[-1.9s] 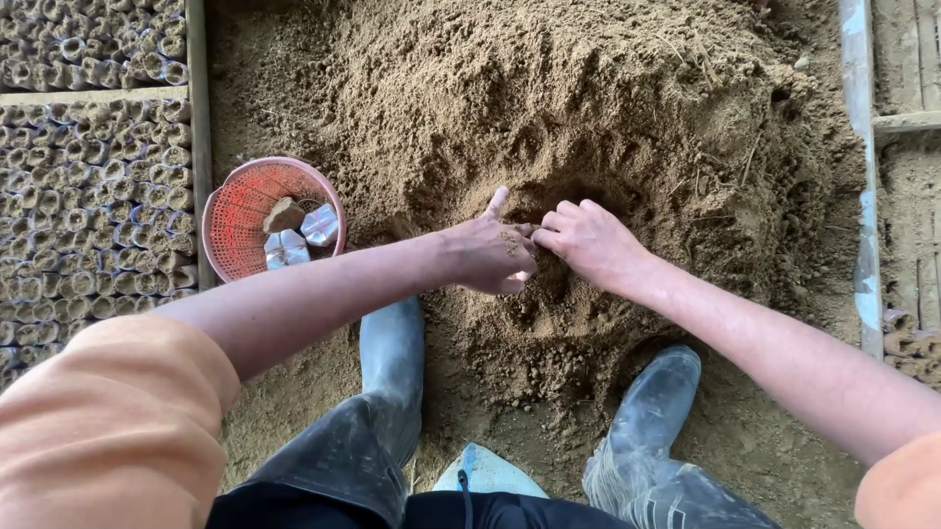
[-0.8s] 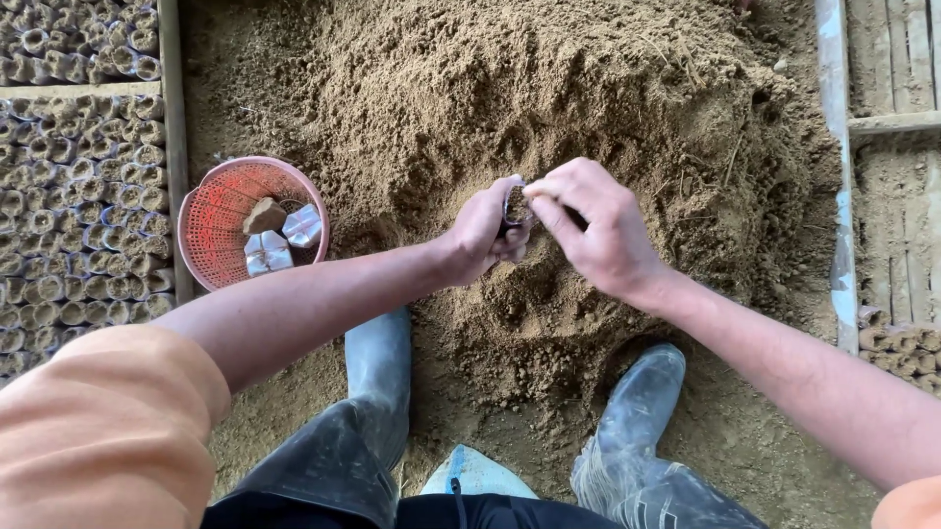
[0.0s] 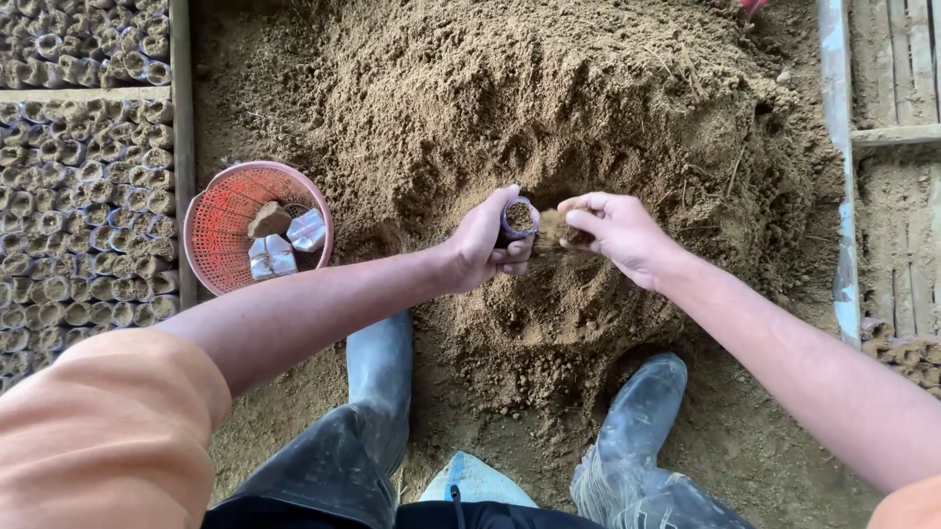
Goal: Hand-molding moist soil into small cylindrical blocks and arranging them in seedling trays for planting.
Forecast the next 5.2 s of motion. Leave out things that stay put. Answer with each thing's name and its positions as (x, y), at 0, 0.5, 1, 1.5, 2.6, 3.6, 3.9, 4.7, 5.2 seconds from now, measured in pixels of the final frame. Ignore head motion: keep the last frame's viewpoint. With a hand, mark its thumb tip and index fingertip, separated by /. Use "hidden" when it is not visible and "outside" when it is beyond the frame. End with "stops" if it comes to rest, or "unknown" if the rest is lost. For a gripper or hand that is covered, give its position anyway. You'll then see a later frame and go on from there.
small soil-filled plastic seedling bag: (518, 220) (518, 223) (519, 226) (523, 213) (566, 185) (546, 232) (554, 227) (538, 240) (536, 247)
left hand: (514, 189)/(535, 224) (530, 188)/(542, 225) (532, 192)/(539, 229) (538, 171)/(552, 212) (577, 152)/(575, 191) (552, 212)/(544, 239) (567, 200)/(556, 233) (550, 204)/(552, 254) (556, 218)/(556, 261)
right hand: (568, 222)/(559, 216) (537, 207)/(520, 186) (545, 239)/(509, 212) (544, 225)/(514, 192) (586, 185)/(556, 158) (567, 234)/(553, 229) (574, 225)/(557, 213) (566, 251)/(554, 245) (568, 247)/(553, 246)

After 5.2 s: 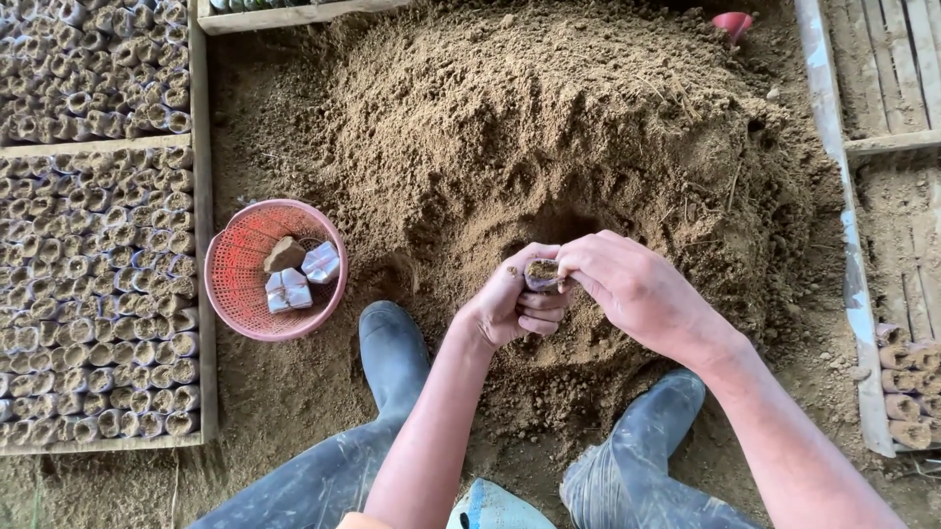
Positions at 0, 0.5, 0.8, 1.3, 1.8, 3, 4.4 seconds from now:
small soil-filled plastic seedling bag: (541, 275) (536, 257) (494, 235) (511, 240) (522, 251) (532, 244) (515, 245)
left hand: (559, 246)/(561, 287) (541, 230)/(551, 260) (490, 211)/(512, 216) (506, 223)/(522, 232) (507, 224)/(537, 234) (513, 217)/(543, 234) (500, 226)/(521, 245)
right hand: (572, 273)/(557, 273) (572, 260)/(534, 265) (513, 299)/(518, 251) (577, 236)/(569, 227) (560, 230)/(546, 203) (560, 244)/(533, 227) (561, 249)/(557, 240)

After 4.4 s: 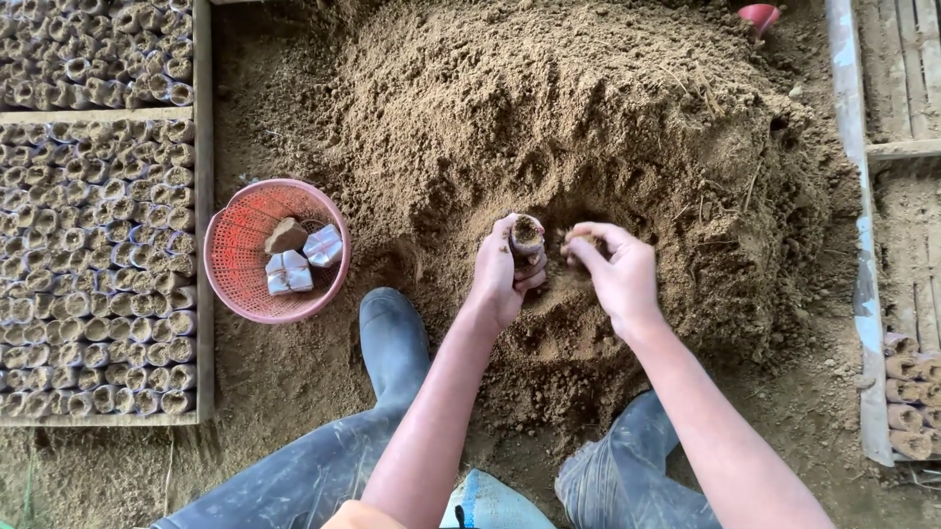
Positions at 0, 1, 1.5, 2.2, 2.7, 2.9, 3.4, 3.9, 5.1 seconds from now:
right hand: (573, 244)/(569, 235) (522, 273)/(512, 230) (524, 270)/(518, 227) (525, 273)/(511, 232) (528, 274)/(519, 227) (527, 274)/(517, 229) (526, 276)/(516, 235) (526, 275)/(517, 234) (529, 273)/(523, 227)

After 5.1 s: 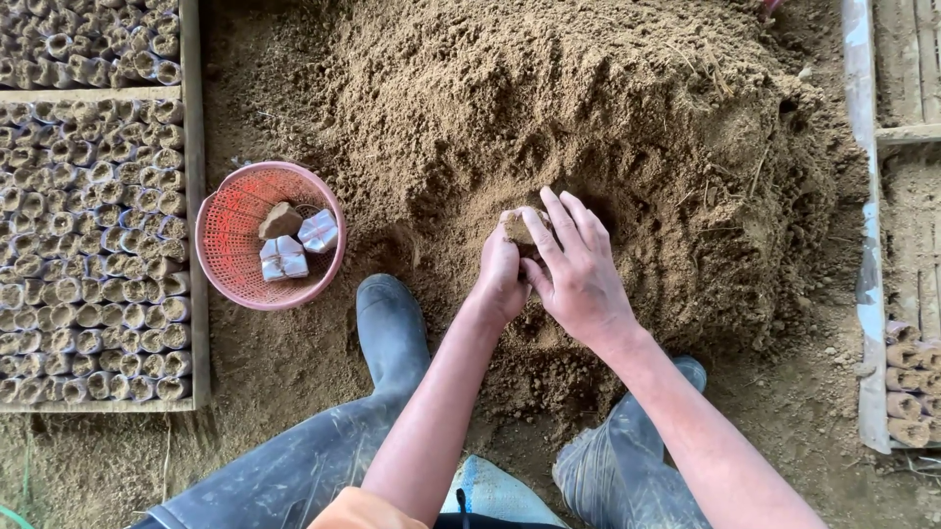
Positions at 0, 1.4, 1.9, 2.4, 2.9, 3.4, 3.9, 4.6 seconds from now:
small soil-filled plastic seedling bag: (526, 232) (549, 265) (545, 266) (556, 258) (562, 253) (576, 248) (566, 258) (542, 227)
left hand: (519, 207)/(535, 225) (506, 198)/(572, 238) (507, 196)/(574, 240) (521, 196)/(578, 230) (520, 199)/(577, 234) (550, 199)/(561, 226) (550, 203)/(587, 243) (524, 198)/(556, 220)
right hand: (526, 259)/(521, 211) (543, 281)/(538, 246) (542, 277)/(539, 246) (545, 266)/(541, 244) (548, 267)/(545, 244) (555, 264)/(556, 238) (559, 270)/(554, 232) (538, 278)/(530, 216)

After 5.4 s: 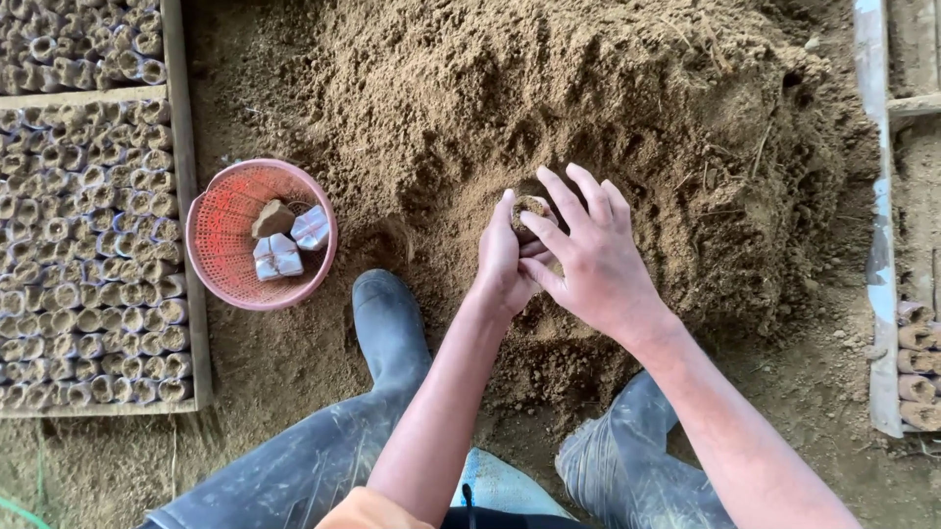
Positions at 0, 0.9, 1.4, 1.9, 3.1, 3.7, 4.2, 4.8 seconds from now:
small soil-filled plastic seedling bag: (531, 220) (516, 219) (545, 215) (564, 215) (795, 188) (677, 227) (627, 197) (660, 206)
left hand: (512, 183)/(545, 209) (492, 182)/(528, 211) (526, 176)/(552, 207) (546, 183)/(584, 212) (818, 51)/(758, 196) (690, 189)/(697, 231) (645, 170)/(658, 205) (659, 171)/(680, 207)
right hand: (525, 261)/(524, 221) (513, 258)/(509, 215) (538, 257)/(541, 196) (661, 224)/(642, 225) (762, 223)/(764, 192) (687, 245)/(669, 217) (633, 253)/(643, 187) (659, 248)/(661, 212)

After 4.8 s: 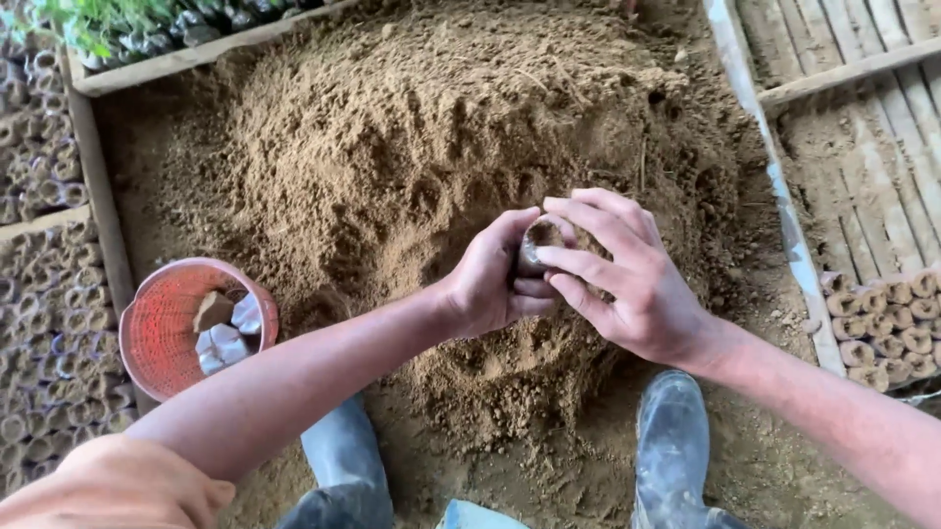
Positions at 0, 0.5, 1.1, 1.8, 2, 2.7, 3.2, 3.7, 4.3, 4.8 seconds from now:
small soil-filled plastic seedling bag: (544, 244) (528, 249) (515, 261) (516, 254) (556, 247) (660, 309) (764, 278) (907, 259) (850, 271) (860, 278)
left hand: (541, 211)/(564, 240) (534, 220)/(548, 246) (517, 232)/(532, 255) (494, 212)/(543, 245) (527, 192)/(575, 234) (652, 232)/(688, 309) (652, 290)/(617, 336) (641, 289)/(617, 320) (627, 297)/(597, 327) (622, 299)/(595, 331)
right hand: (550, 283)/(541, 252) (537, 275)/(523, 237) (524, 297)/(512, 242) (522, 282)/(520, 202) (541, 282)/(528, 196) (648, 321)/(644, 301) (747, 292)/(742, 293) (868, 263)/(872, 258) (830, 275)/(827, 265) (873, 274)/(838, 265)

